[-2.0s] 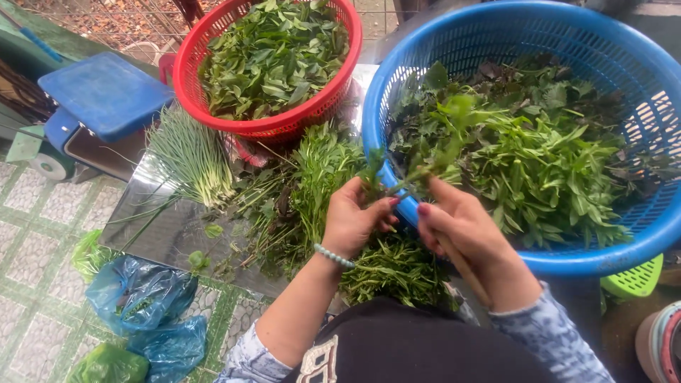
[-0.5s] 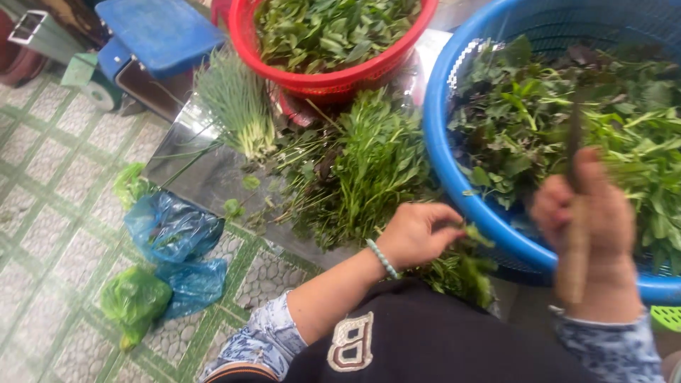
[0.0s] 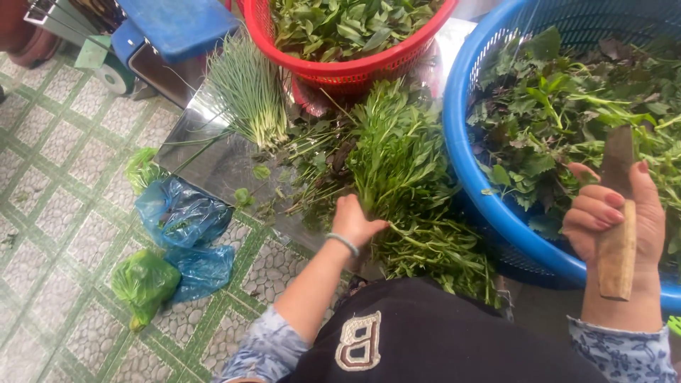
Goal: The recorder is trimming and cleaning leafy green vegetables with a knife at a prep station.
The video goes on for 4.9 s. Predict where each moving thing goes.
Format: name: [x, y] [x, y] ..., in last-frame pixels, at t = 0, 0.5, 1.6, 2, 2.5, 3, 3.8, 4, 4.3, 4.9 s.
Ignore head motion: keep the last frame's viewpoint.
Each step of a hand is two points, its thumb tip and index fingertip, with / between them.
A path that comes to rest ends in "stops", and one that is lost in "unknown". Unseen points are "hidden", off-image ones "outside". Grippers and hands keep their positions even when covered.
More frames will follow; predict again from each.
wooden-handled knife: [617, 211] [601, 209] [454, 202] [431, 192] [449, 212] [408, 221] [574, 153] [515, 181] [487, 195] [412, 192]
bunch of leafy green stems: [388, 176] [373, 170] [356, 141] [343, 140] [329, 140] [407, 172] [363, 170] [341, 175] [327, 170] [308, 142]
left hand: [384, 223]/[361, 202] [371, 185]/[369, 179] [338, 178]/[347, 179] [325, 166]/[339, 172] [318, 157]/[336, 159] [385, 209]/[406, 183] [366, 171]/[369, 179] [369, 174]/[357, 174] [348, 172]/[347, 173] [284, 185]/[284, 184]
right hand: [651, 162]/[584, 167] [625, 169]/[567, 174] [457, 181]/[416, 158] [432, 155]/[414, 165] [427, 180]/[419, 194] [397, 239]/[384, 160] [612, 100]/[571, 132] [532, 134]/[501, 143] [486, 156]/[454, 159] [402, 188]/[372, 146]

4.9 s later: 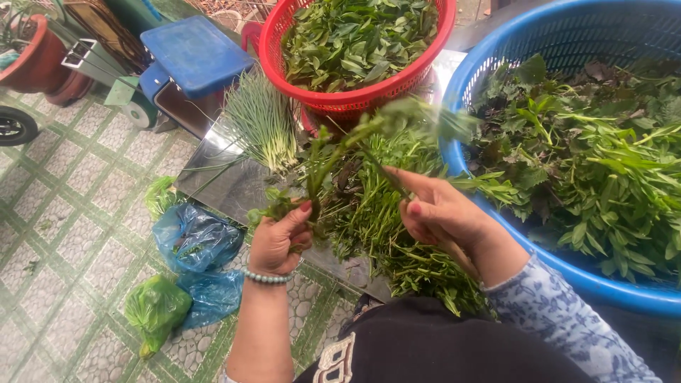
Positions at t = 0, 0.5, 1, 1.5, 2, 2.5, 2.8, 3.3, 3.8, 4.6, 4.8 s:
wooden-handled knife: [421, 213] [440, 176] [515, 192] [468, 215] [543, 165] [462, 235] [589, 203] [625, 247] [556, 221] [621, 184] [606, 214]
bunch of leafy green stems: [325, 170] [339, 191] [380, 172] [407, 183] [419, 178] [428, 177] [425, 205] [471, 271] hidden hidden hidden
long leafy green sprig: [481, 187] [481, 187] [481, 187] [481, 187] [481, 187] [481, 187] [481, 187] [481, 187] [481, 187] [461, 235] hidden
left hand: [303, 208]/[302, 208] [322, 221]/[324, 217] [362, 207]/[364, 204] [367, 212]/[369, 200] [390, 201]/[392, 199] [402, 206]/[401, 202] [397, 224]/[401, 223] [458, 293]/[453, 245] [418, 205]/[410, 196] [451, 258]/[441, 238] [434, 246]/[424, 227]
right hand: [412, 207]/[383, 173] [425, 147]/[424, 164] [530, 159]/[491, 146] [456, 180]/[441, 172] [562, 126]/[548, 137] [442, 197]/[447, 164] [613, 149]/[595, 161] [649, 202]/[635, 223] [553, 193]/[517, 192] [649, 155]/[610, 171] [637, 169]/[577, 177]

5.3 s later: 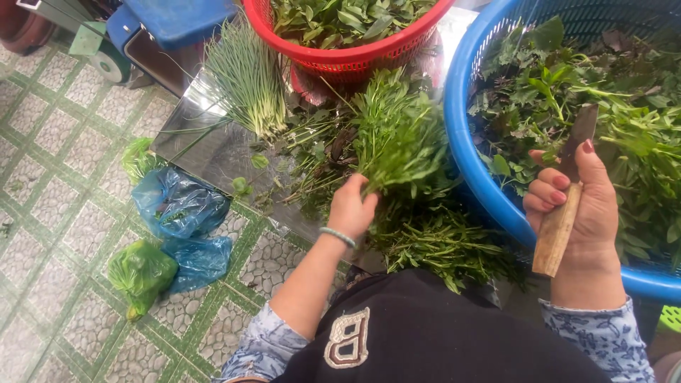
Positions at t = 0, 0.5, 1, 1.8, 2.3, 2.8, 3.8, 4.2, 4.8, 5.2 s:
wooden-handled knife: [567, 189] [554, 197] [502, 206] [494, 240] [451, 200] [534, 149] [583, 173] [566, 180] [454, 221] [427, 200]
bunch of leafy green stems: [394, 160] [337, 134] [357, 142] [346, 108] [467, 139] [614, 92] hidden hidden hidden hidden
bunch of leafy green stems: hidden hidden hidden hidden hidden hidden [392, 162] [397, 147] [379, 119] [416, 131]
left hand: [375, 194]/[367, 187] [335, 152]/[332, 150] [371, 159]/[369, 164] [360, 167]/[361, 155] [417, 181]/[430, 159] [447, 119]/[449, 112] [397, 218]/[376, 191] [380, 183]/[372, 176] [351, 159]/[352, 157] [371, 160]/[378, 169]
right hand: [590, 142]/[539, 152] [575, 147]/[529, 158] [500, 166]/[470, 176] [495, 199]/[445, 185] [438, 194]/[433, 172] [548, 99]/[531, 105] [617, 118]/[555, 137] [594, 126]/[539, 143] [431, 200]/[409, 186] [403, 188]/[394, 147]

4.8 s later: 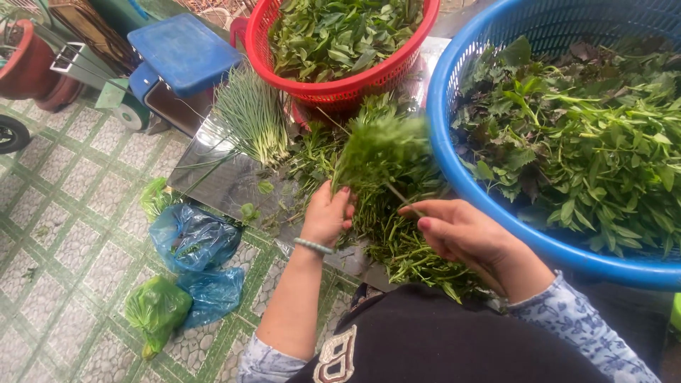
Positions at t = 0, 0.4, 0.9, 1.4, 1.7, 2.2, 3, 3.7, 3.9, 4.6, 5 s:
wooden-handled knife: [445, 240] [418, 222] [417, 199] [423, 198] [430, 211] [504, 205] [600, 154] [547, 201] [525, 216] [380, 215] [451, 203]
bunch of leafy green stems: [372, 151] [403, 160] [323, 142] [310, 134] [342, 129] [393, 134] [461, 230] hidden hidden hidden hidden
bunch of leafy green stems: hidden hidden hidden hidden hidden hidden hidden [399, 182] [394, 186] [399, 189] [468, 159]
left hand: [349, 188]/[349, 186] [364, 188]/[372, 196] [317, 192]/[344, 188] [317, 179]/[334, 182] [342, 180]/[354, 187] [389, 169]/[391, 178] [440, 234]/[444, 226] [403, 219]/[397, 209] [382, 201]/[380, 203] [346, 202]/[352, 198] [398, 199]/[401, 185]
right hand: [421, 222]/[402, 210] [393, 212]/[386, 175] [413, 173]/[379, 162] [412, 174]/[395, 173] [406, 174]/[399, 147] [519, 183]/[470, 155] [634, 111]/[608, 144] [564, 158]/[533, 170] [523, 184]/[488, 180] [372, 205]/[365, 167] [458, 145]/[444, 156]

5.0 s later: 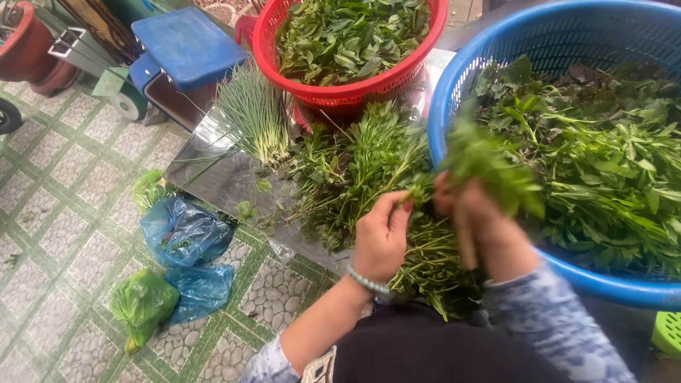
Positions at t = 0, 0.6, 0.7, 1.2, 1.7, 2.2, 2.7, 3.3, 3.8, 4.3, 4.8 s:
wooden-handled knife: [460, 213] [545, 204] [539, 205] [447, 241] [433, 252] [468, 215] [432, 232] [422, 220] [508, 219] [464, 190] [586, 172]
small bunch of green sprigs: hidden [384, 189] [390, 187] [389, 186] [407, 199] [405, 168] [424, 165] [439, 161] [420, 154] [503, 150] hidden
left hand: [411, 206]/[415, 192] [373, 216]/[363, 208] [368, 210]/[361, 204] [368, 190]/[372, 197] [382, 209]/[395, 212] [388, 205]/[391, 204] [391, 219]/[400, 220] [390, 208]/[396, 208] [394, 201]/[398, 204] [422, 229]/[430, 229] [373, 202]/[361, 200]
right hand: [470, 156]/[454, 165] [567, 161]/[534, 171] [555, 163]/[518, 171] [430, 211]/[412, 213] [406, 221]/[400, 213] [480, 175]/[470, 156] [415, 216]/[402, 183] [410, 203]/[405, 181] [502, 163]/[469, 168] [482, 138]/[469, 141] [611, 128]/[577, 148]

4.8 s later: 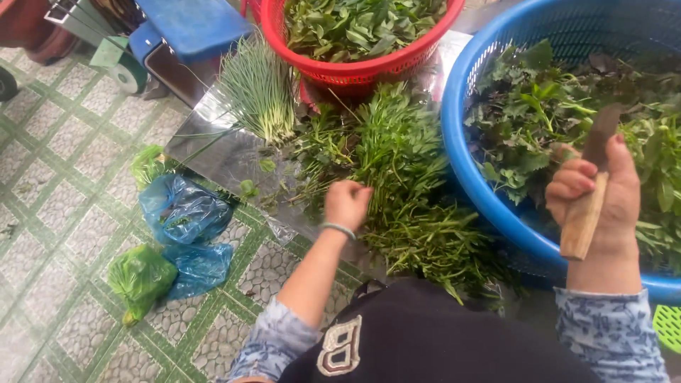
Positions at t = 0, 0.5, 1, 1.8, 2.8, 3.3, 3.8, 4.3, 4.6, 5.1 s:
wooden-handled knife: [592, 181] [537, 206] [480, 212] [501, 250] [647, 224] [548, 221] [493, 255] [619, 239] [606, 213] [466, 223]
leafy green sprig: hidden [352, 144] [493, 170] hidden hidden hidden hidden hidden hidden hidden
leafy green sprig: hidden hidden hidden hidden [388, 185] [397, 151] [504, 197] hidden hidden hidden
left hand: [372, 196]/[360, 193] [352, 158]/[356, 158] [391, 233]/[399, 222] [416, 231]/[420, 223] [395, 212]/[389, 201] [388, 182]/[392, 177] [447, 218]/[444, 214] [342, 216]/[338, 217] [346, 205]/[345, 206] [410, 208]/[412, 206]
right hand: [622, 137]/[584, 155] [552, 165]/[517, 174] [472, 191]/[451, 167] [493, 205]/[472, 188] [663, 184]/[664, 195] [565, 186]/[515, 182] [482, 190]/[475, 196] [596, 162]/[583, 156] [598, 159]/[580, 163] [448, 201]/[442, 188]

